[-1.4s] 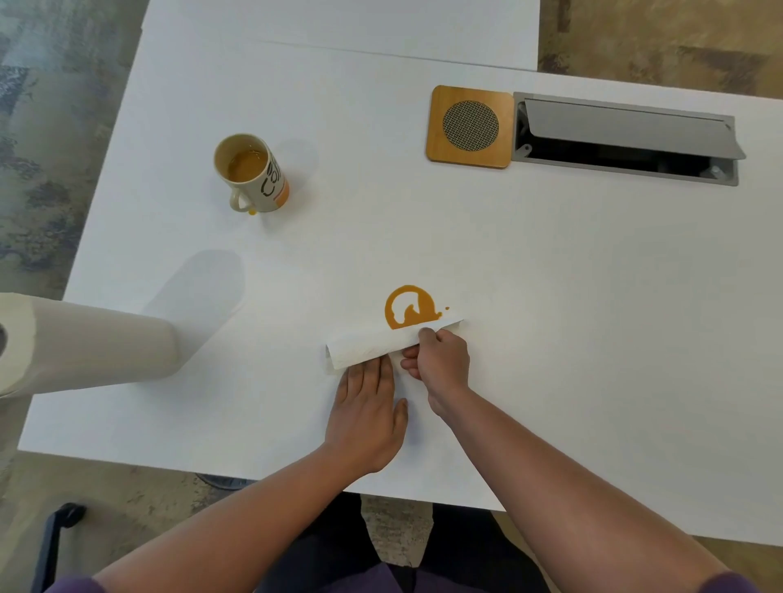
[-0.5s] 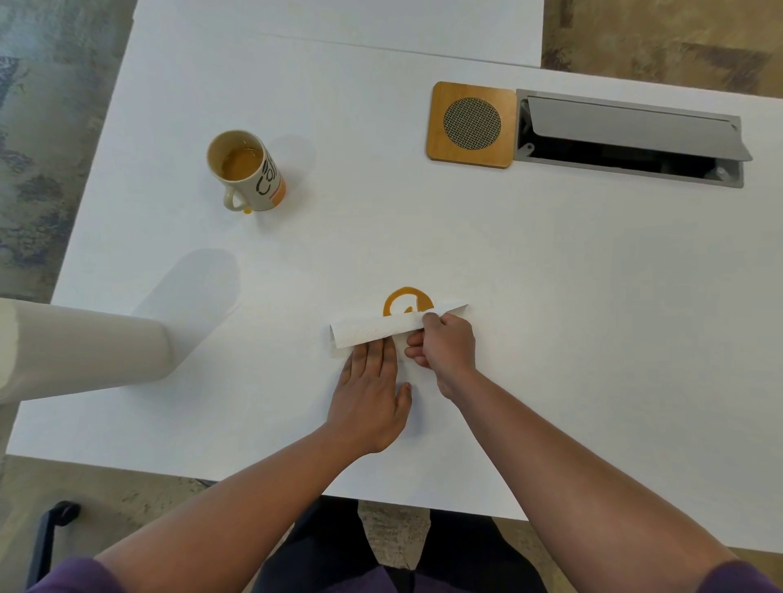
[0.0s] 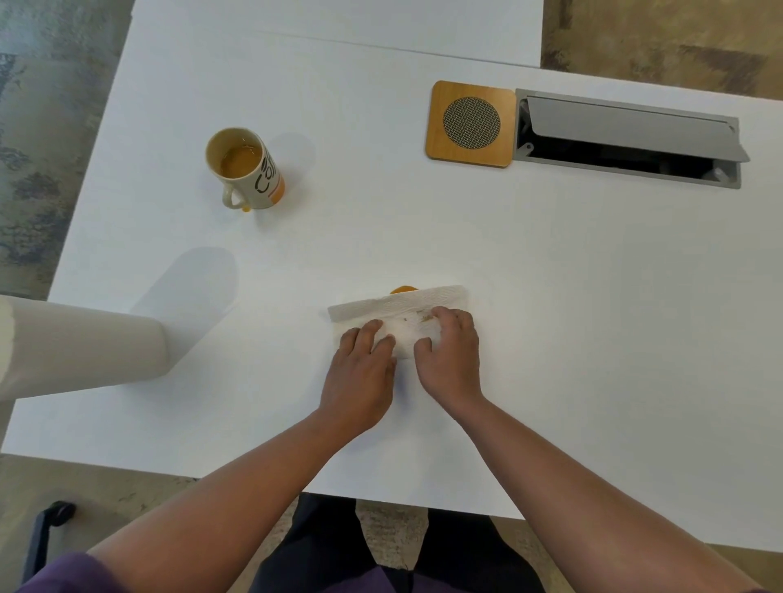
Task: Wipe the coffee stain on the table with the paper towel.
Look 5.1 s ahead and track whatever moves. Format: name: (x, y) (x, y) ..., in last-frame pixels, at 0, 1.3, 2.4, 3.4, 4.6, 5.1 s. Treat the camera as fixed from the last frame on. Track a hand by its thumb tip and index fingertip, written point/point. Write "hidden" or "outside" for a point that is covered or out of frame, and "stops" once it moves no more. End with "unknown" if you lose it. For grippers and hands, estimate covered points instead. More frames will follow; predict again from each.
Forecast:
white paper towel sheet: (401, 318) (393, 309) (380, 312) (391, 299) (402, 291) (387, 330)
left hand: (389, 363)/(386, 344) (378, 343)/(370, 298) (375, 353)/(378, 303) (360, 336)/(378, 305) (311, 331)/(318, 322) (311, 332)/(319, 322)
right hand: (426, 343)/(430, 317) (416, 338)/(419, 294) (383, 350)/(382, 338) (398, 321)/(407, 293) (423, 292)/(416, 286) (406, 332)/(392, 327)

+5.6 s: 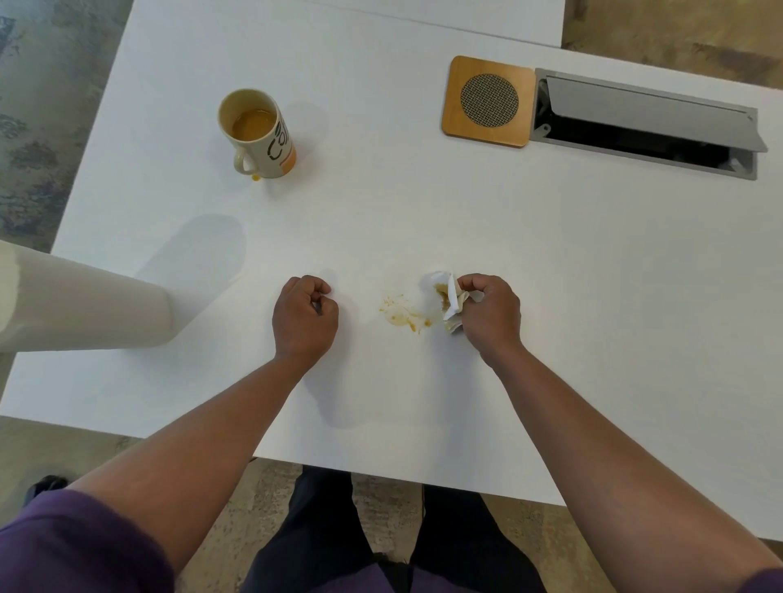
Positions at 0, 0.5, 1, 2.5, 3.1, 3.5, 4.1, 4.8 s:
white paper towel sheet: (450, 300) (466, 285) (458, 295) (429, 312) (442, 301) (455, 275) (399, 269) (426, 329)
right hand: (465, 303)/(447, 290) (463, 302)/(467, 296) (467, 308)/(458, 305) (436, 308)/(443, 302) (431, 308)/(444, 311) (464, 284)/(463, 273) (414, 272)/(392, 264) (444, 329)/(425, 325)

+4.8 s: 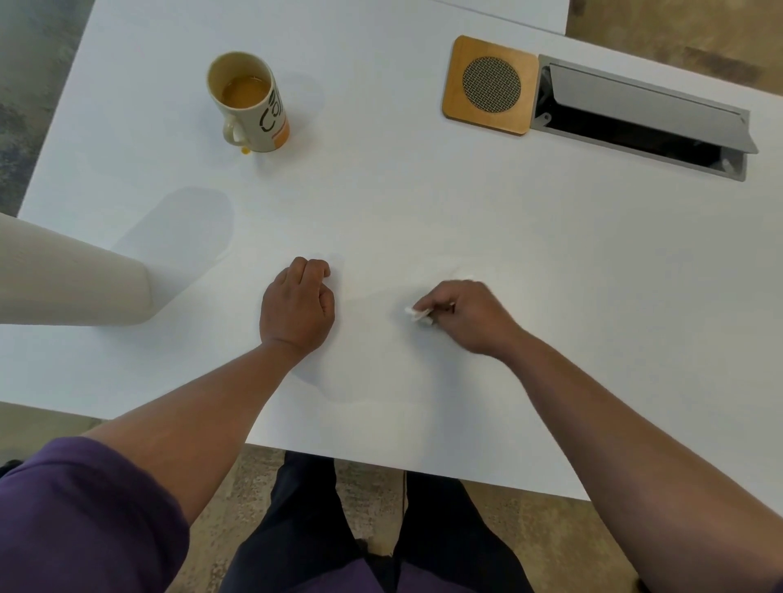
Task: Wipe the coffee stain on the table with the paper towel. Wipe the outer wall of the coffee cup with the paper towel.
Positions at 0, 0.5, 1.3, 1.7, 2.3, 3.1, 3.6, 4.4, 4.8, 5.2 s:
white paper towel sheet: (420, 315) (445, 265) (431, 262) (439, 256) (420, 258) (412, 325) (379, 242) (367, 242) (358, 194) (340, 167)
white and orange coffee mug: (248, 103) (248, 103) (248, 103) (248, 103) (248, 103) (248, 103) (248, 103) (248, 103) (249, 100) (235, 89)
left hand: (312, 291)/(318, 279) (313, 289)/(318, 278) (312, 289)/(318, 278) (313, 290)/(318, 279) (312, 289)/(318, 278) (312, 290)/(318, 279) (312, 289)/(318, 277) (265, 167)/(236, 155) (225, 111)/(238, 132) (211, 108)/(233, 122)
right hand: (437, 316)/(418, 311) (458, 272)/(438, 259) (436, 265)/(433, 245) (438, 275)/(439, 245) (426, 271)/(429, 269) (411, 339)/(414, 345) (394, 252)/(391, 256) (373, 251)/(384, 251) (364, 205)/(374, 206) (348, 180)/(356, 179)

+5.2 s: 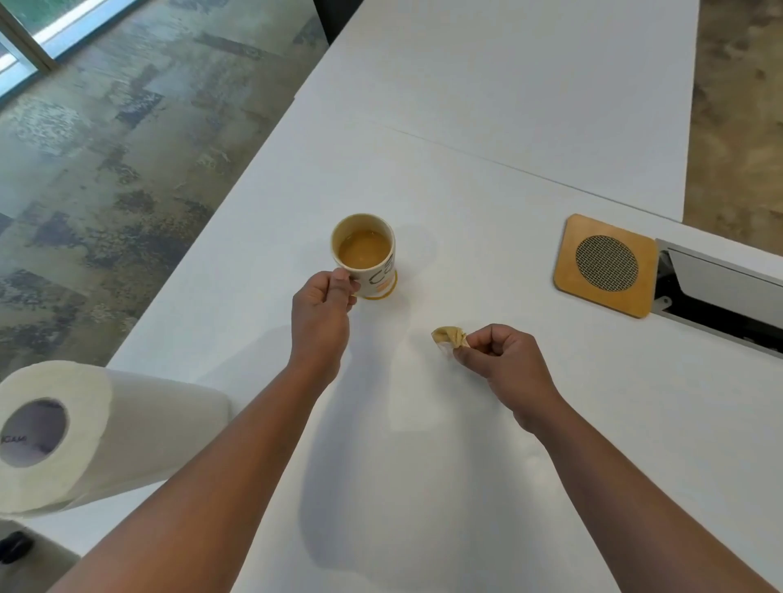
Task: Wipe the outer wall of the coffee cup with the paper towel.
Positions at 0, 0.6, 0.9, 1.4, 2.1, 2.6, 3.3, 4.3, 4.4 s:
white paper towel sheet: (450, 337) (389, 253) (352, 257) (373, 253) (378, 280) (349, 279) (352, 253) (349, 313) (357, 296)
white and orange coffee mug: (365, 254) (310, 244) (297, 248) (300, 248) (302, 248) (290, 252) (283, 254) (275, 263) (274, 264)
left hand: (340, 271)/(357, 286) (285, 266)/(309, 278) (272, 275)/(296, 287) (273, 273)/(298, 282) (275, 273)/(299, 283) (263, 278)/(288, 287) (253, 281)/(279, 291) (246, 293)/(273, 301) (245, 293)/(272, 302)
right hand: (456, 351)/(466, 354) (402, 258)/(395, 253) (371, 252)/(369, 257) (396, 248)/(387, 258) (390, 292)/(389, 293) (358, 288)/(363, 282) (368, 255)/(360, 258) (365, 303)/(351, 306) (371, 298)/(359, 290)

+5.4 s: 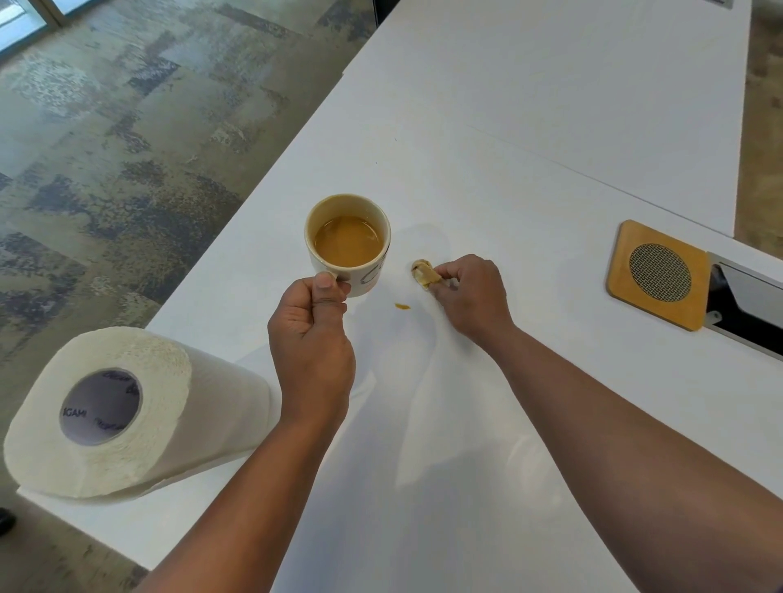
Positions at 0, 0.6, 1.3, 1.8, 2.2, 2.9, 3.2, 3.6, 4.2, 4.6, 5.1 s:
white paper towel sheet: (426, 274) (390, 306) (434, 267) (392, 321) (440, 268) (397, 234) (382, 312) (426, 263) (462, 264) (469, 268) (467, 270)
white and orange coffee mug: (349, 245) (353, 242) (348, 241) (347, 239) (353, 238) (343, 237) (348, 229) (384, 227) (439, 228) (449, 226) (452, 214)
left hand: (320, 274)/(344, 284) (322, 273)/(347, 283) (317, 270)/(342, 281) (315, 269)/(343, 280) (318, 270)/(345, 281) (313, 270)/(338, 282) (317, 261)/(345, 275) (338, 253)/(369, 267) (381, 236)/(404, 275) (389, 229)/(416, 271) (394, 219)/(423, 260)
right hand: (432, 283)/(432, 290) (405, 313)/(397, 313) (443, 277)/(437, 284) (408, 322)/(396, 319) (442, 275)/(442, 277) (402, 247)/(393, 251) (396, 315)/(389, 310) (420, 278)/(416, 274) (449, 256)/(445, 245) (456, 256)/(451, 249) (468, 273)/(449, 263)

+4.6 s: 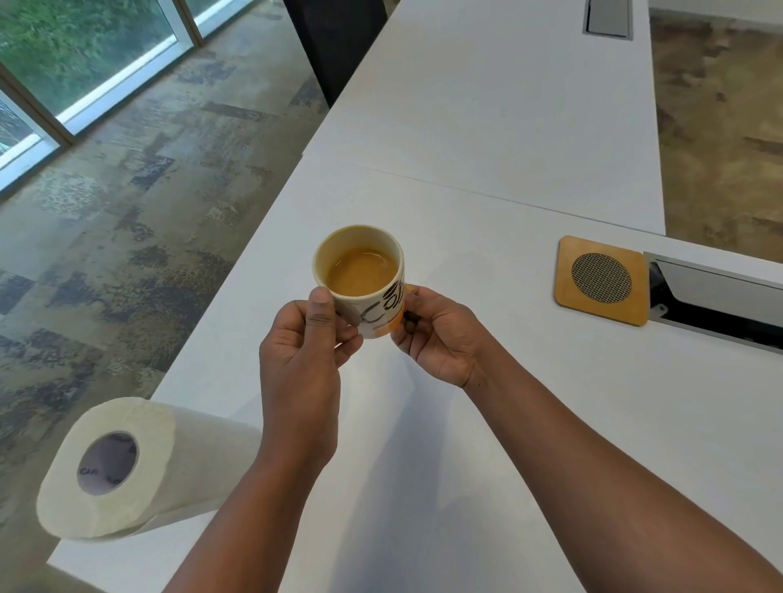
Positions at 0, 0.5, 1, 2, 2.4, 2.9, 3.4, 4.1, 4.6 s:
white paper towel sheet: (405, 306) (403, 309) (378, 341) hidden hidden (412, 290) (391, 305) hidden hidden
white and orange coffee mug: (361, 281) (360, 273) (361, 273) (362, 285) (356, 277) (353, 263) (347, 255) (357, 263) (365, 277)
left hand: (313, 292)/(342, 320) (314, 285)/(345, 310) (317, 287)/(348, 316) (317, 295)/(352, 336) (310, 291)/(351, 325) (311, 277)/(348, 309) (306, 273)/(346, 305) (320, 283)/(358, 322) (321, 292)/(359, 324)
right hand: (395, 297)/(386, 293) (402, 311)/(389, 305) (380, 346)/(370, 333) (361, 309)/(347, 294) (386, 295)/(376, 285) (411, 311)/(403, 296) (381, 324)/(374, 315) (341, 329)/(337, 307) (388, 294)/(380, 282)

